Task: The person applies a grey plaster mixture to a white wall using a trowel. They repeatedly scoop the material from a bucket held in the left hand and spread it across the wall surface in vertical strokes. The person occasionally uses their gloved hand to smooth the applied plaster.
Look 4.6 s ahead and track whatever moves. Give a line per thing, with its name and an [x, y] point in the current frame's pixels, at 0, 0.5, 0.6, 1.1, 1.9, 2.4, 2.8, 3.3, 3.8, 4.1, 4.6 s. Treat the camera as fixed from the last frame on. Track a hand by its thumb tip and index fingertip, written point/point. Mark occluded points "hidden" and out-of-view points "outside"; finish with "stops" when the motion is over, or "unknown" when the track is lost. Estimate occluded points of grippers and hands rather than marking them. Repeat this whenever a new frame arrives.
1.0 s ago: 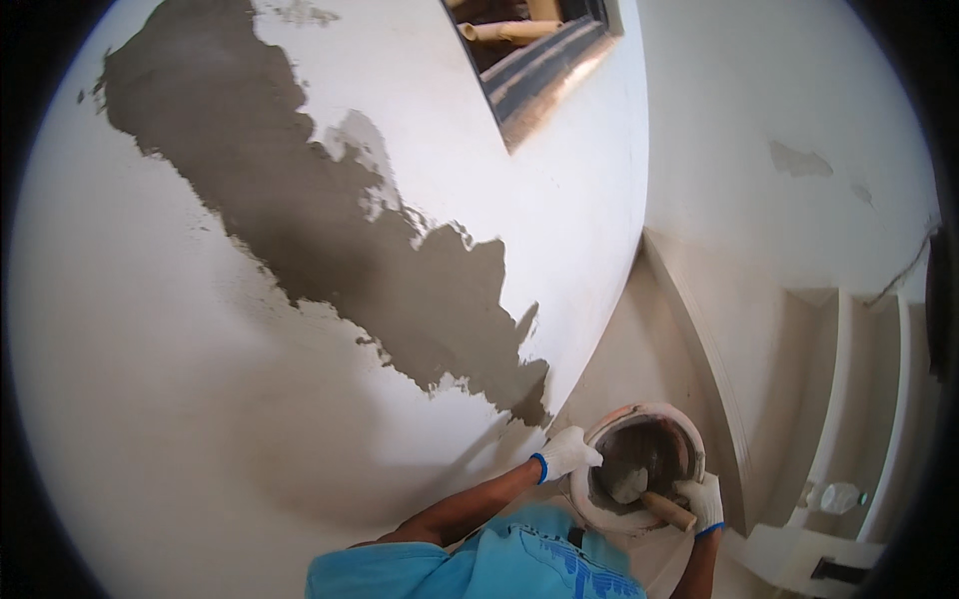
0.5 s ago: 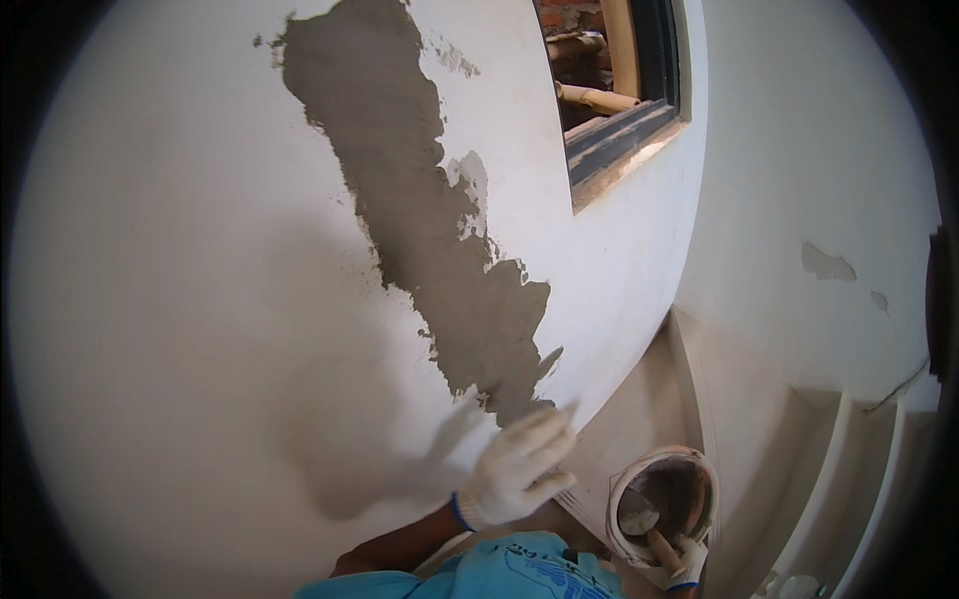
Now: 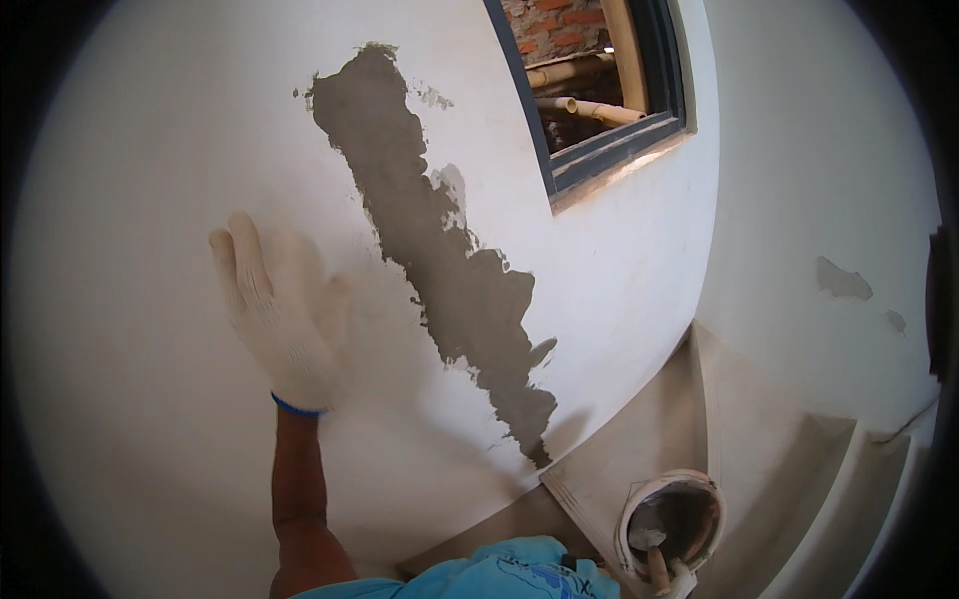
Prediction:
left hand: [338, 273]/[283, 221] [297, 197]/[263, 145] [322, 199]/[295, 144] [369, 235]/[379, 180] [417, 234]/[438, 179] [425, 228]/[430, 179] [447, 318]/[454, 273] [418, 347]/[416, 297] [458, 441]/[471, 416] [443, 408]/[444, 374] [448, 408]/[455, 375]

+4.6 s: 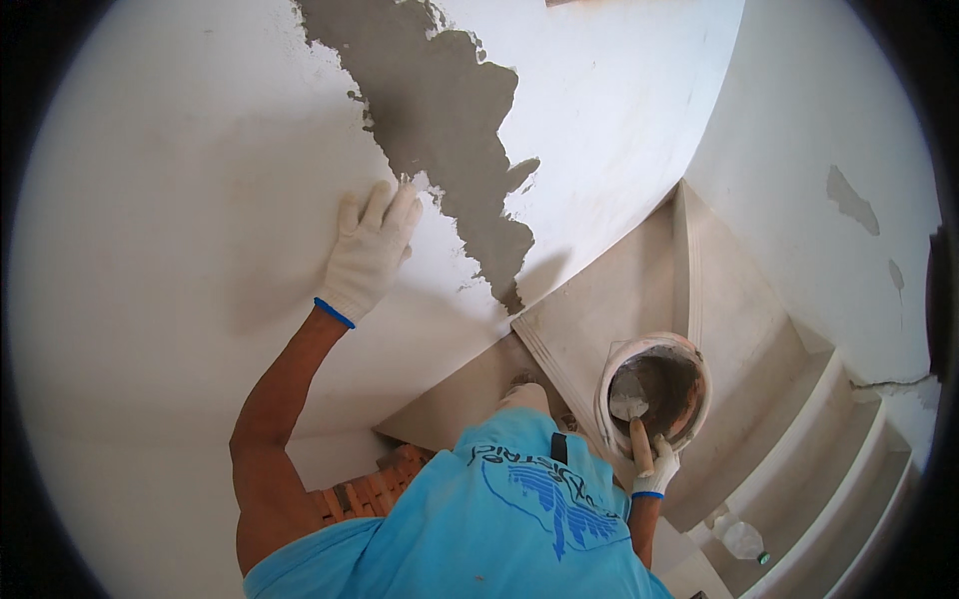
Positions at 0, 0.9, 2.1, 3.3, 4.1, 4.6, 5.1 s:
plaster-stained bucket: [653, 397] [651, 399] [651, 400] [647, 397] [631, 391] [615, 381] [604, 370]
wooden-handled trowel: [635, 422] [635, 425] [632, 427] [631, 426] [606, 417] [592, 406] [585, 404]
left hand: [405, 244]/[412, 202] [510, 278]/[523, 234] [516, 198]/[530, 162] [471, 349]/[477, 332] [519, 280]/[529, 240] [518, 270]/[527, 237] [544, 326]/[552, 337]
right hand: [661, 436]/[660, 429] [657, 440]/[659, 431] [658, 443]/[659, 435] [655, 441]/[658, 434] [627, 436]/[633, 429] [615, 425]/[620, 419] [611, 422]/[616, 417]

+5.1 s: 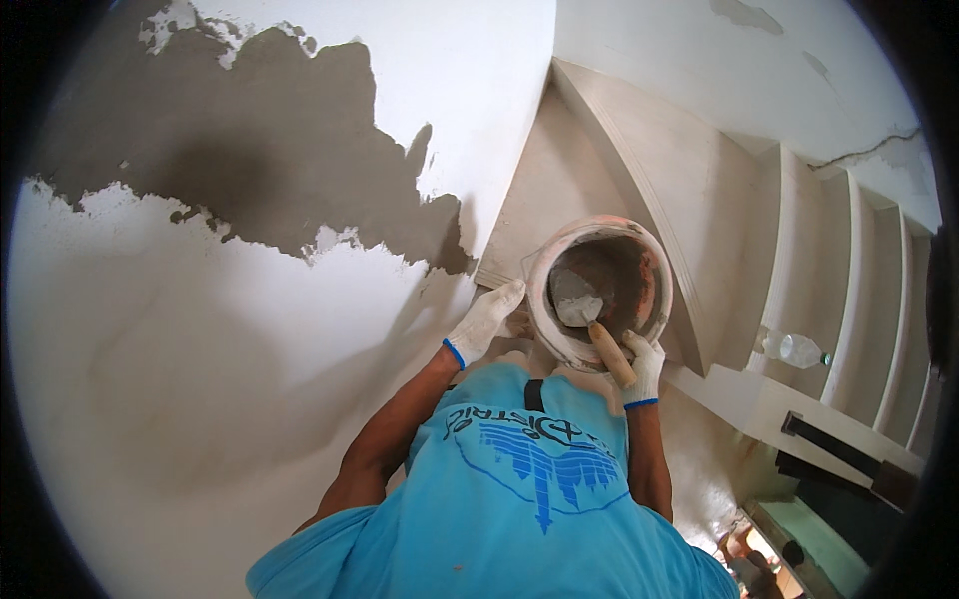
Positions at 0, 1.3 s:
plaster-stained bucket: [599, 292] [556, 285]
wooden-handled trowel: [595, 329] [556, 321]
left hand: [525, 288]/[533, 289] [510, 294]/[508, 287]
right hand: [629, 333]/[629, 326] [627, 381]/[629, 369]

